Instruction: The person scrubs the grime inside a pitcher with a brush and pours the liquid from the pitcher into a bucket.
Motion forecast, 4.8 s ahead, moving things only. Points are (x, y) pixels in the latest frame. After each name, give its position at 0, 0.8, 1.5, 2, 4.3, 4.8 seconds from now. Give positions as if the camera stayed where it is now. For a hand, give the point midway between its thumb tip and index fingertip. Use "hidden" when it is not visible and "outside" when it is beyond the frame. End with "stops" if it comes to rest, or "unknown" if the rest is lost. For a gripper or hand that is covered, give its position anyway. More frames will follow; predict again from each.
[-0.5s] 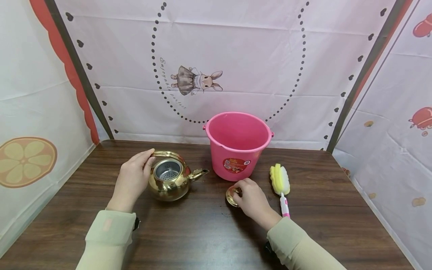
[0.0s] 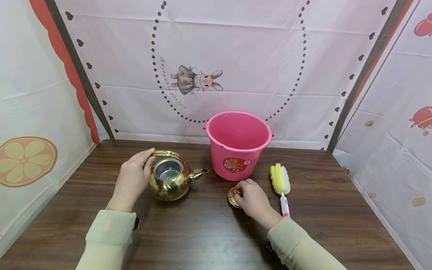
right hand: (226, 191) (227, 193) (224, 188) (221, 188) (211, 192) (207, 192)

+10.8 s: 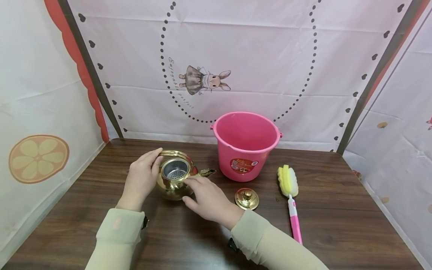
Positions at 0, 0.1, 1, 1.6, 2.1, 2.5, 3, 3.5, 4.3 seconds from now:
right hand: (175, 187) (174, 187) (168, 186) (164, 186) (162, 185) (162, 182) (163, 180) stops

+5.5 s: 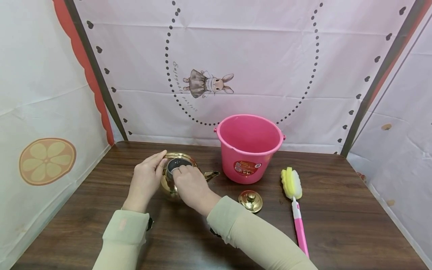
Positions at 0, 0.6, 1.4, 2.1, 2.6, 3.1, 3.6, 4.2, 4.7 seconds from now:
perforated steel tea strainer: (180, 169) (179, 168) (177, 169) (177, 170) (177, 172) (179, 173) (183, 175) (190, 178) (195, 178)
right hand: (170, 174) (168, 173) (168, 175) (169, 178) (170, 180) (173, 183) (179, 184) (185, 187) (189, 187)

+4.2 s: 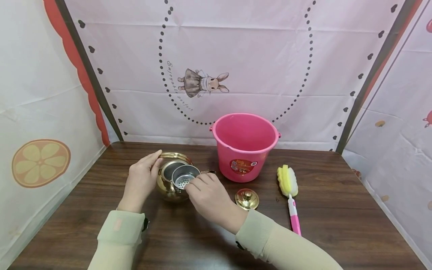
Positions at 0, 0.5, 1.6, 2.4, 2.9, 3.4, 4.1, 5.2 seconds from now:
perforated steel tea strainer: (186, 178) (190, 178) (197, 181) (202, 182) (204, 183) (206, 183) (208, 185) (212, 188)
right hand: (180, 186) (185, 186) (191, 190) (195, 191) (198, 192) (200, 193) (201, 194) (206, 197)

